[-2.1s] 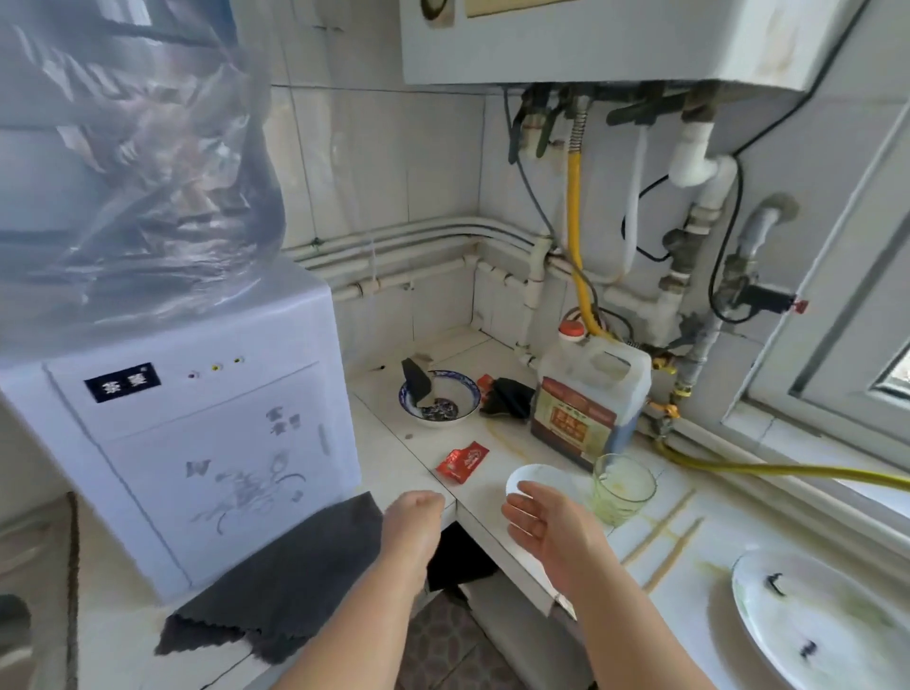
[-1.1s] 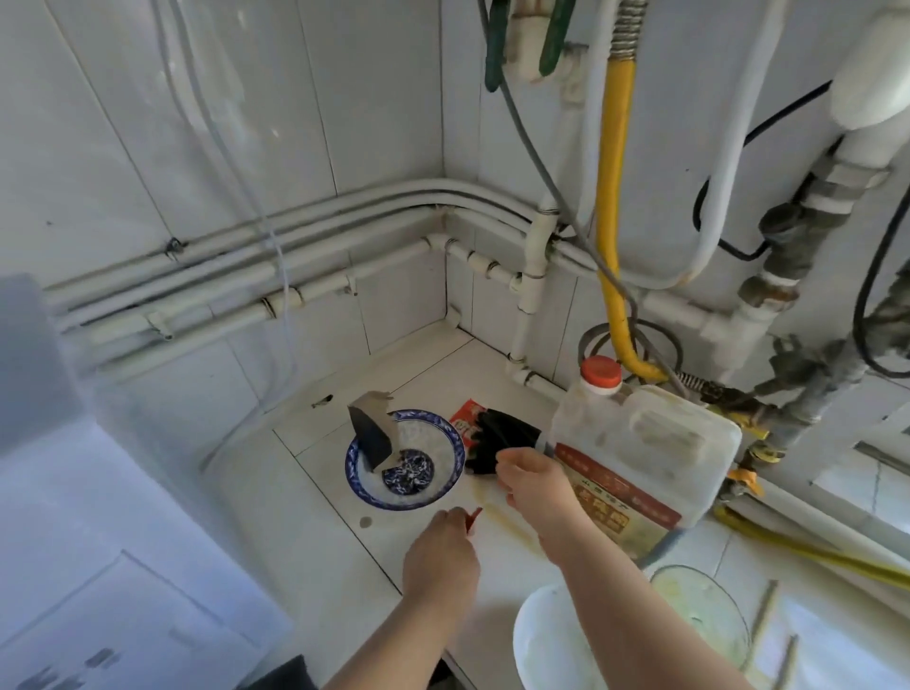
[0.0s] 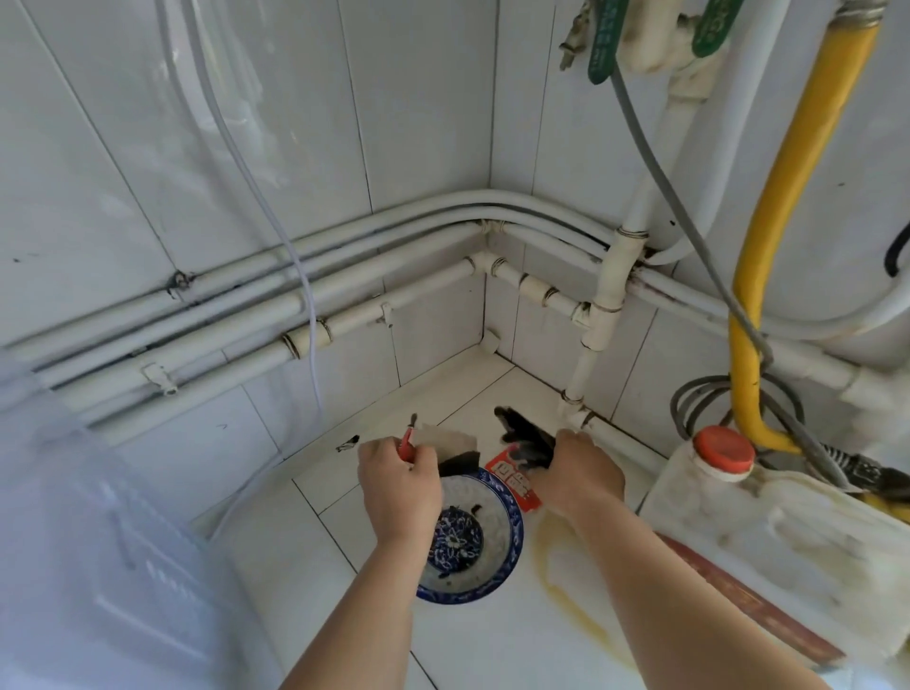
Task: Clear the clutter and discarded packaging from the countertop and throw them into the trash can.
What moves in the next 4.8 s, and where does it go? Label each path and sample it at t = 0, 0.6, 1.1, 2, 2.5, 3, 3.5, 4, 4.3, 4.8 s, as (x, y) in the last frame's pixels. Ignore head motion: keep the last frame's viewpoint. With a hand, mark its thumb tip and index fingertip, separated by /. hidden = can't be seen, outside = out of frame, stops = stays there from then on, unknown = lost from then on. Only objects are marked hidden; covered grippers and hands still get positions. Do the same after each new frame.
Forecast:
small red sachet: (407, 444) (360, 459) (364, 504) (375, 620) outside outside hidden hidden hidden hidden
black and brown cardboard scrap: (449, 451) (426, 504) (482, 531) (429, 679) outside outside outside hidden hidden hidden
black and red packaging: (520, 455) (523, 473) (507, 460) (559, 520) (729, 669) outside outside outside hidden hidden
left hand: (417, 446)/(418, 468) (377, 440)/(380, 458) (481, 434)/(475, 452) (418, 591)/(409, 607) (617, 685)/outside outside outside unknown
right hand: (534, 464)/(553, 448) (528, 480)/(541, 457) (517, 488)/(486, 429) (583, 531)/(554, 493) outside/(746, 630) outside outside unknown

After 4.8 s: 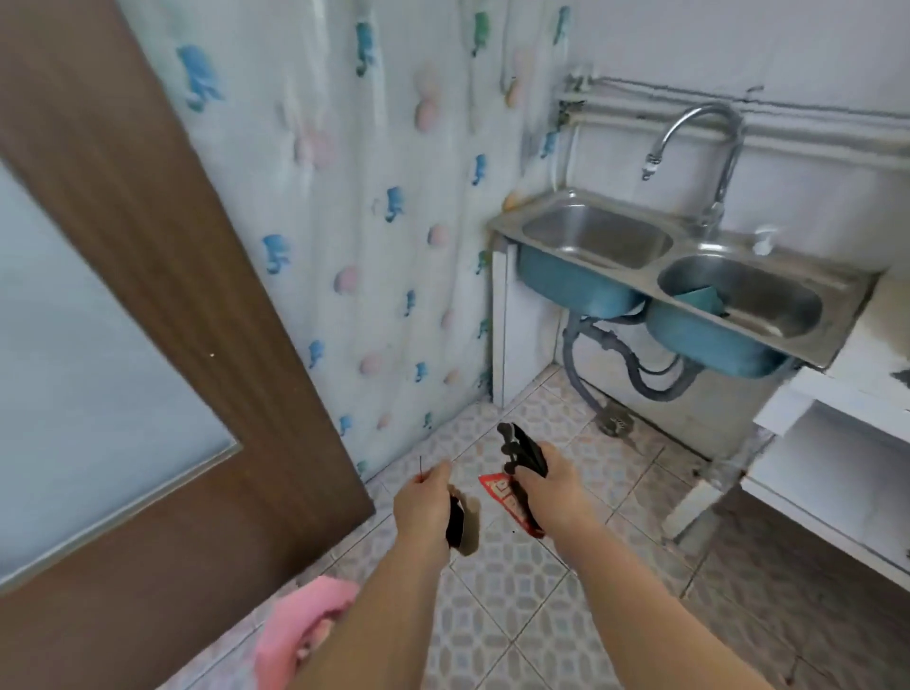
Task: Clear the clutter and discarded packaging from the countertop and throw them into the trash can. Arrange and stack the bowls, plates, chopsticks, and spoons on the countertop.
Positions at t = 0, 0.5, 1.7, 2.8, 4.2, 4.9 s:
small red sachet: (421, 468) (211, 593) hidden hidden hidden hidden
black and brown cardboard scrap: (462, 521) (268, 626) (258, 630) hidden hidden hidden
black and red packaging: (518, 474) (298, 570) (274, 623) hidden hidden hidden
left hand: (451, 469)/(452, 484) (237, 569)/(242, 586) (213, 619)/(242, 622) (193, 493)/(219, 530) outside outside
right hand: (521, 468)/(514, 452) (300, 560)/(294, 546) (279, 609)/(270, 603) (283, 493)/(282, 501) outside outside

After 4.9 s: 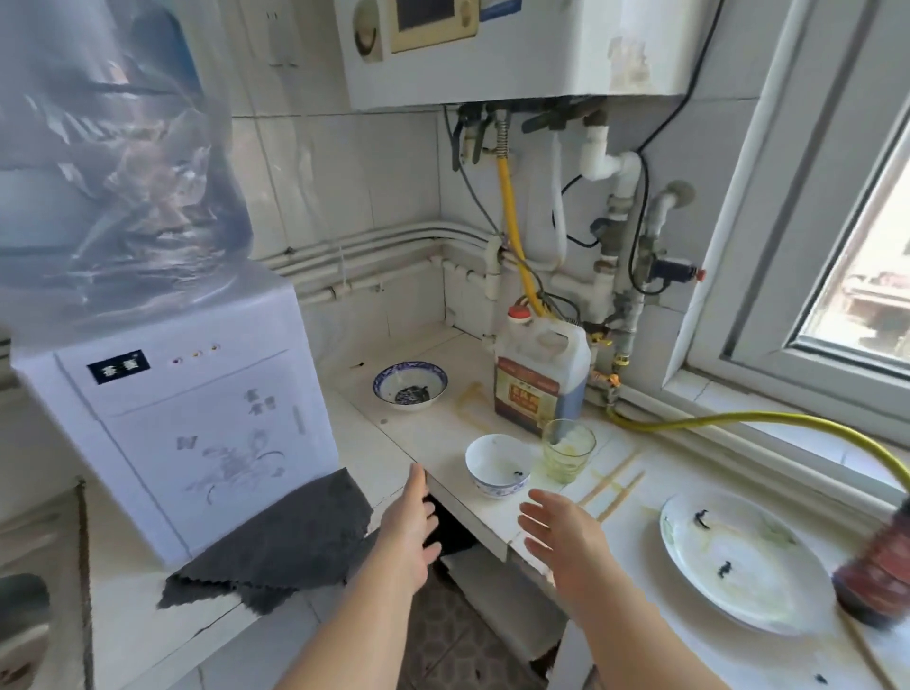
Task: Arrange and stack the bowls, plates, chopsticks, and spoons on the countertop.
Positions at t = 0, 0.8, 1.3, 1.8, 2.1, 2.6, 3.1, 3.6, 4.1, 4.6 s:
blue-rimmed patterned bowl: (409, 386) (409, 386) (409, 386) (415, 400) (426, 431) (591, 548) (742, 590) (745, 543) stops
small white bowl: (499, 465) (499, 465) (501, 467) (499, 453) (491, 435) (605, 520) (745, 571) (749, 533) (743, 528) (743, 529)
pair of light wooden chopsticks: (613, 489) (613, 489) (613, 489) (613, 489) (613, 489) (613, 489) (613, 489) (613, 489) (613, 489) (626, 476)
long brown wooden chopstick: (870, 657) (870, 657) (870, 657) (870, 657) (870, 657) (870, 657) (870, 657) (870, 657) (870, 657) outside
left hand: (419, 464)/(427, 487) (434, 406)/(437, 426) (404, 388)/(410, 406) (403, 424)/(408, 423) (397, 441)/(404, 442) (543, 520)/(559, 530) (685, 552)/(708, 557) (686, 519)/(712, 522) (684, 516)/(704, 521) (633, 481)/(638, 484)
right hand: (535, 497)/(526, 498) (533, 478)/(538, 478) (525, 476)/(524, 469) (525, 464)/(522, 457) (520, 449)/(513, 439) (658, 534)/(655, 526) (814, 598)/(809, 592) (826, 577)/(832, 558) (908, 684)/(909, 669) (891, 678)/(881, 664)

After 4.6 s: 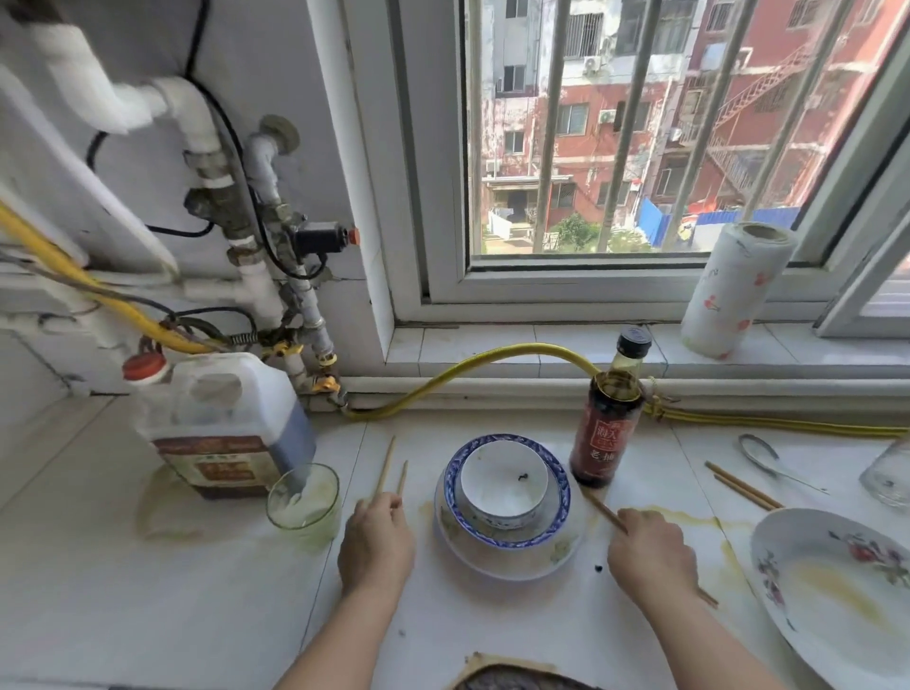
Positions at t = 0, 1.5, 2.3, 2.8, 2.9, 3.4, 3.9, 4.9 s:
deep white plate with roses: (845, 600) (845, 600) (845, 600) (845, 600) (845, 600) (845, 600) (845, 600) (698, 624)
pair of light wooden chopsticks: (387, 491) (711, 473) (652, 482) (671, 483) (662, 489) (710, 490) (715, 518) (489, 612)
long brown wooden chopstick: (640, 541) (817, 502) (738, 479) (744, 477) (741, 478) (874, 463) outside (799, 611)
pair of brown wooden chopsticks: (744, 487) (744, 487) (744, 487) (741, 476) (739, 479) (891, 448) outside (827, 636)
left hand: (394, 502)/(400, 497) (729, 470)/(736, 479) (668, 474)/(683, 482) (690, 476)/(705, 482) (681, 480)/(695, 486) (731, 462)/(745, 468) (739, 498)/(746, 512) (502, 555)/(493, 575)
right hand: (630, 538)/(619, 523) (847, 516)/(838, 517) (752, 480)/(747, 479) (762, 482)/(754, 480) (759, 484)/(752, 479) (846, 425)/(819, 409) outside (793, 648)/(797, 659)

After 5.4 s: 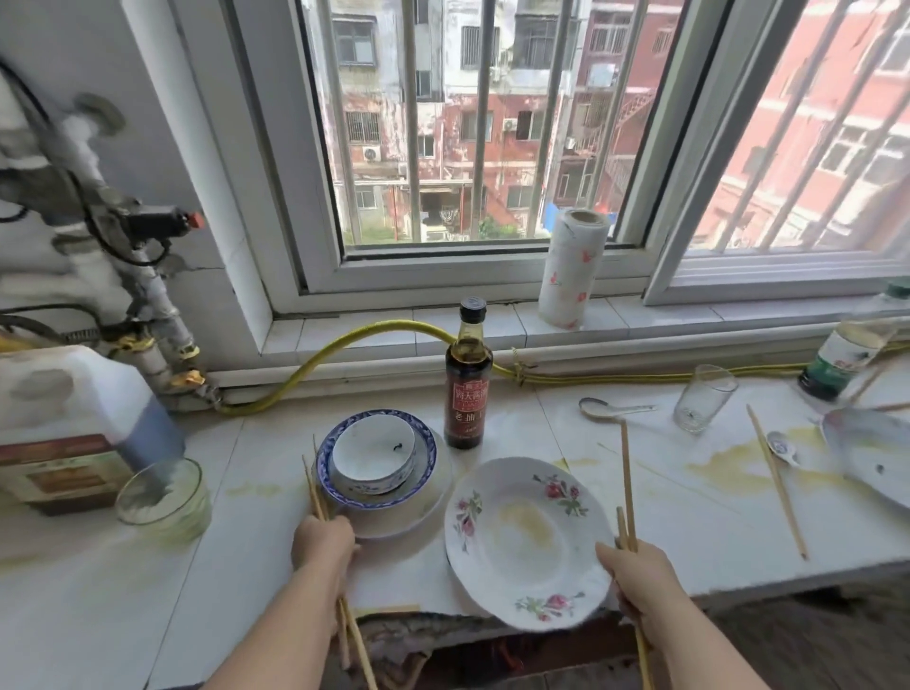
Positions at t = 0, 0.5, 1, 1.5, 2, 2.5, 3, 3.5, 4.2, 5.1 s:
blue-rimmed patterned bowl: (375, 461) (338, 454) (304, 467) (332, 475) stops
small white bowl: (374, 451) (335, 444) (297, 456) (327, 464) (328, 467) (328, 467) (328, 467) (328, 467) (328, 467) hidden
white plate with green motif: (385, 491) (350, 481) (317, 497) (343, 503) stops
deep white plate with roses: (529, 542) (484, 541) (352, 533) stops
pair of light wooden chopsticks: (333, 565) (282, 556) (228, 569) (255, 553) (256, 514) (255, 523) (406, 444) (449, 354) (463, 462) (858, 465)
long brown wooden chopstick: (631, 541) (584, 545) (424, 525) (431, 501) (418, 508) (405, 476) (421, 430) (452, 351) (465, 462) (862, 465)
pair of brown wooden chopsticks: (626, 552) (576, 553) (415, 533) (426, 512) (412, 512) (400, 484) (421, 436) (445, 352) (467, 464) (866, 464)
left hand: (333, 523)/(336, 525) (280, 528)/(286, 519) (228, 542)/(238, 534) (258, 543)/(263, 533) (243, 545)/(228, 506) (260, 465)/(281, 471) (402, 389)/(436, 406) (329, 420)/(342, 414) (350, 445)/(352, 428) (693, 461)/(695, 457)
right hand: (600, 553)/(603, 564) (554, 559)/(551, 564) (400, 545)/(397, 545) (403, 493)/(405, 483) (407, 516)/(390, 506) (364, 460)/(362, 472) (389, 437)/(398, 451) (423, 348)/(422, 365) (440, 464)/(434, 476) (829, 463)/(814, 475)

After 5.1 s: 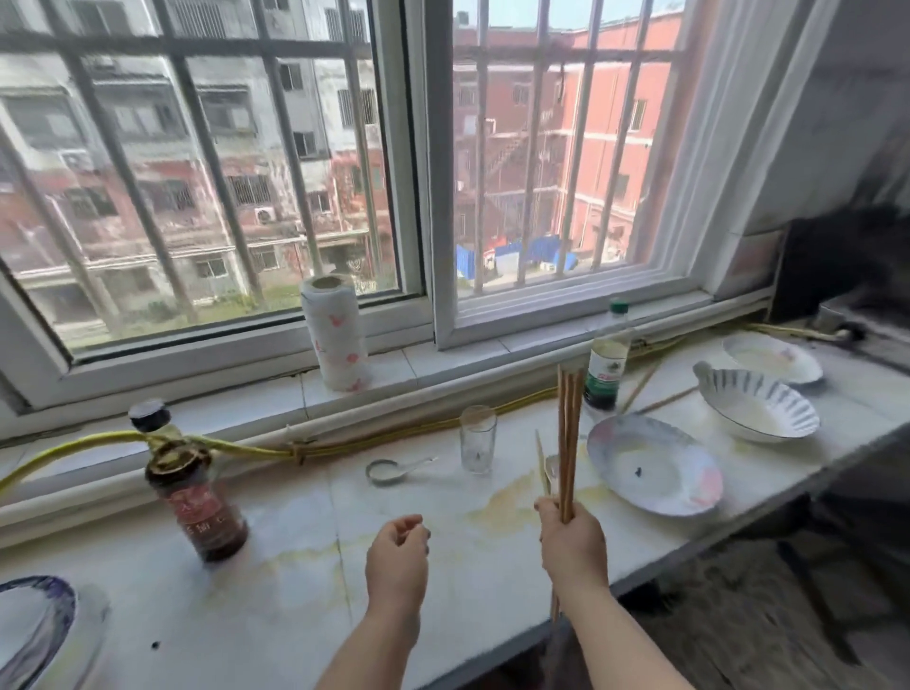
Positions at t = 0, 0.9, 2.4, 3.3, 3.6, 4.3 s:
pair of light wooden chopsticks: (566, 491) (576, 473) (488, 400) (535, 456) (574, 429) (707, 419)
long brown wooden chopstick: (569, 491) (578, 473) (490, 400) (537, 456) (576, 429) (709, 419)
pair of brown wooden chopsticks: (564, 491) (575, 473) (487, 402) (533, 458) (572, 429) (705, 420)
single pale wooden chopstick: (543, 469) (543, 469) (543, 469) (531, 478) (579, 416) (717, 407)
metal soup spoon: (394, 469) (392, 471) (459, 412) (471, 429) stops
white ceramic spoon with blue motif: (552, 468) (552, 468) (476, 424) (465, 418) stops
left hand: (419, 526)/(424, 520) (417, 454)/(427, 473) (467, 406)/(465, 403) (427, 449)/(432, 442) (500, 457)/(506, 463) (573, 431)/(585, 437)
right hand: (544, 495)/(533, 510) (559, 471)/(560, 499) (478, 403)/(488, 409) (526, 459)/(534, 467) (562, 424)/(569, 426) (689, 417)/(698, 427)

